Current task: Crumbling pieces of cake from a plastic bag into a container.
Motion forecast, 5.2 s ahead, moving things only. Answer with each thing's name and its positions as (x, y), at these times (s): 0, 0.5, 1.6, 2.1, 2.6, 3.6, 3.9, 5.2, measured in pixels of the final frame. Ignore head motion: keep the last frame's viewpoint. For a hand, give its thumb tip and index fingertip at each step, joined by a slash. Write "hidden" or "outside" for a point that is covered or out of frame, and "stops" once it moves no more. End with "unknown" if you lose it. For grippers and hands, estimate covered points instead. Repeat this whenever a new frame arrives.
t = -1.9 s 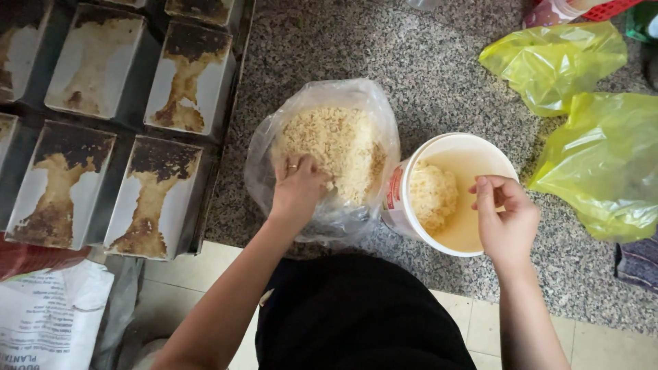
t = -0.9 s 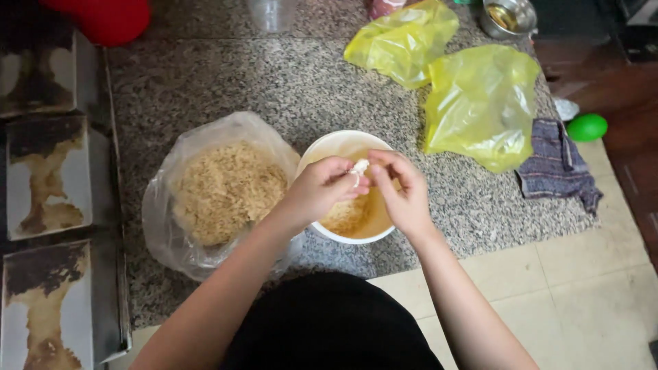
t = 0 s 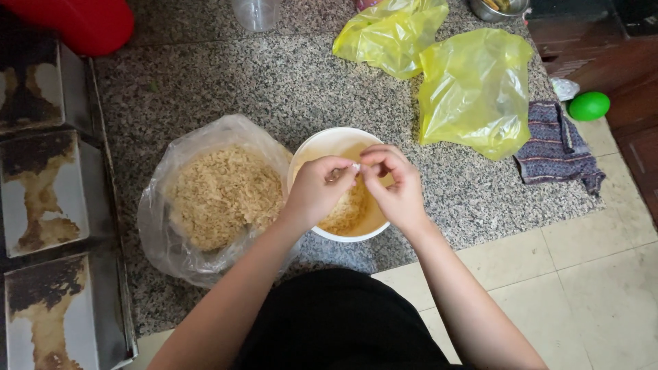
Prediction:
small pale cake piece: (356, 166) (357, 165) (356, 164) (352, 166) (340, 175) (352, 169) stops
left hand: (355, 170)/(354, 164) (352, 168)/(353, 162) (352, 166)/(349, 155) (350, 164)/(353, 159) (339, 146)/(350, 154) (347, 167)/(344, 142) stops

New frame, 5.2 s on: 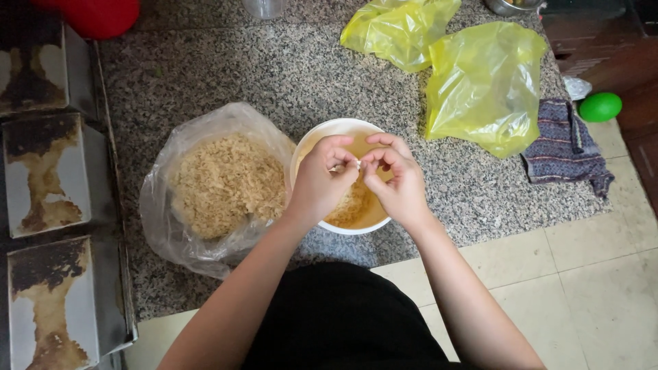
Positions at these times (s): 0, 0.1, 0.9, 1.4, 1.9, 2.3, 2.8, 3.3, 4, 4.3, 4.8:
left hand: (355, 166)/(352, 140) (353, 164)/(349, 138) (354, 159)/(351, 143) (363, 164)/(361, 157) (359, 163)/(358, 159) (349, 157)/(358, 148) (344, 163)/(349, 133) (340, 162)/(342, 125) (341, 163)/(343, 123) (341, 166)/(344, 124) (342, 169)/(344, 123)
right hand: (363, 162)/(365, 162) (362, 163)/(365, 162) (365, 162)/(367, 162) (364, 163)/(367, 162) (380, 156)/(377, 156) (379, 156)/(369, 153) (370, 156)/(369, 149) (370, 159)/(369, 153) (357, 167)/(358, 156) (369, 161)/(368, 157) (361, 165)/(361, 161)

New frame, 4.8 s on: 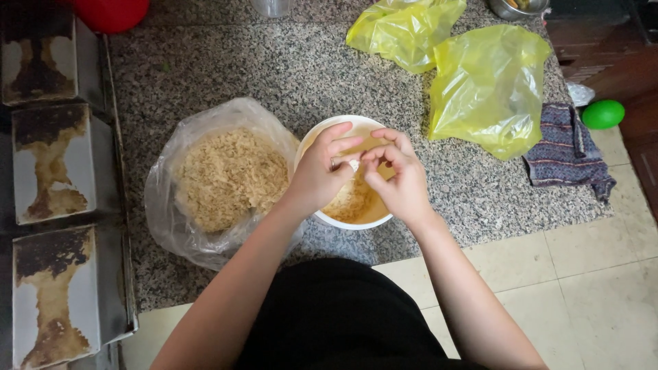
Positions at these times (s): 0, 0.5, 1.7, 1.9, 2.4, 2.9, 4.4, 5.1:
small pale cake piece: (354, 164) (355, 164) (363, 153) (363, 156) (366, 149) (361, 156) (364, 154) hidden
left hand: (345, 169)/(347, 123) (346, 170)/(347, 122) (358, 156)/(358, 153) (357, 158)/(357, 157) (356, 150)/(357, 148) (358, 158)/(358, 158) (354, 153)/(356, 151) (342, 157)/(353, 133)
right hand: (364, 164)/(364, 160) (366, 164)/(369, 161) (365, 159)/(368, 158) (371, 159)/(371, 158) (380, 149)/(378, 154) (366, 159)/(368, 159) (378, 157)/(377, 158) (377, 155)/(369, 155)

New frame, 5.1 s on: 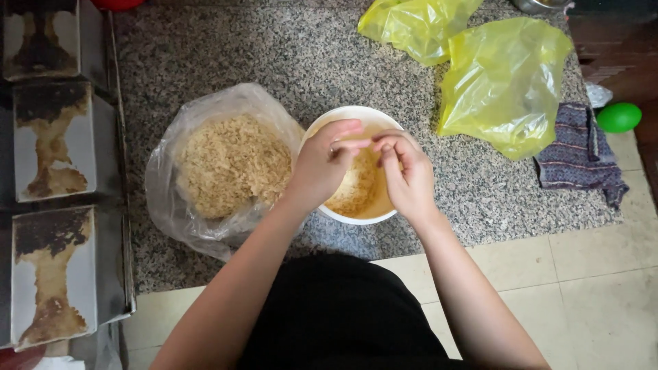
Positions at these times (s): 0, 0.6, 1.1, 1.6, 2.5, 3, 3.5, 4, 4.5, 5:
left hand: (347, 148)/(359, 123) (359, 156)/(362, 125) (368, 159)/(371, 132) (367, 168)/(372, 143) (236, 206)/(233, 202) (244, 213)/(242, 195) (198, 327)/(206, 314) (209, 314)/(220, 304) (251, 201)/(249, 199) (270, 200)/(270, 191)
right hand: (383, 146)/(375, 146) (367, 139)/(368, 137) (376, 145)/(380, 140) (375, 145)/(374, 138) (354, 156)/(351, 146) (363, 153)/(361, 151) (365, 152)/(361, 150) (376, 156)/(372, 152) (385, 159)/(382, 151) (409, 167)/(431, 139)

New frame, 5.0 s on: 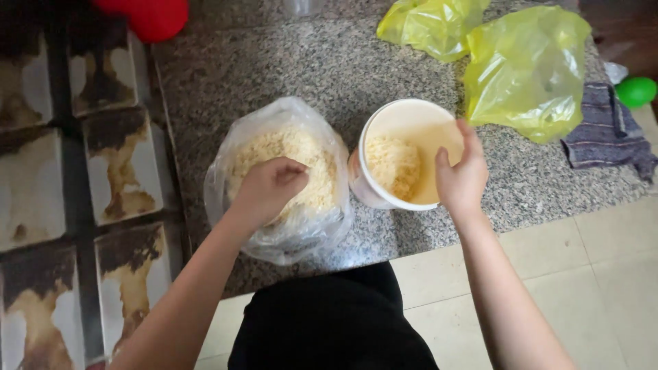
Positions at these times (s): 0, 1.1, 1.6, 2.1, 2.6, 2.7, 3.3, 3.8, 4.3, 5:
left hand: (310, 186)/(307, 177) (374, 147)/(373, 145) (376, 147)/(374, 143) (380, 147)/(377, 144) (383, 153)/(379, 150) (380, 152)/(377, 147) (371, 142)/(369, 140) (377, 146)/(374, 143) (379, 150)/(382, 147) (377, 156)/(382, 149)
right hand: (442, 148)/(463, 118) (400, 148)/(396, 149) (398, 149)/(397, 152) (391, 151)/(392, 152) (389, 152)/(387, 150) (391, 151)/(390, 149) (415, 151)/(411, 151) (382, 154)/(384, 152) (386, 155)/(390, 146) (394, 159)/(398, 154)

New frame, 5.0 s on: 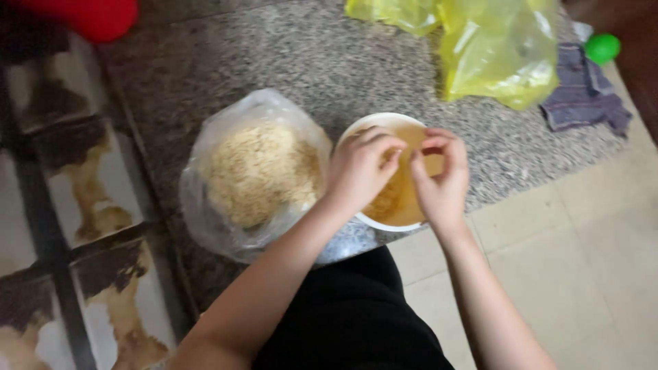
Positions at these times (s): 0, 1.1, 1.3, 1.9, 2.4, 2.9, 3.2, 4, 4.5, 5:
small pale cake piece: hidden hidden hidden (387, 144) (433, 149) (428, 148) (416, 140) (426, 150) stops
left hand: (397, 153)/(402, 145) (274, 156)/(260, 142) (267, 155)/(257, 159) (373, 148)/(372, 134) (426, 153)/(423, 149) (413, 151)/(412, 148) (405, 148)/(405, 143) (415, 154)/(416, 150) (421, 159)/(429, 157) (421, 157)/(422, 154)
right hand: (414, 153)/(420, 149) (422, 152)/(422, 162) (420, 152)/(420, 160) (421, 158)/(421, 157) (434, 154)/(433, 152) (449, 156)/(444, 157) (456, 158)/(446, 163) (437, 160)/(438, 146) (430, 158)/(429, 156) (429, 157)/(428, 152)

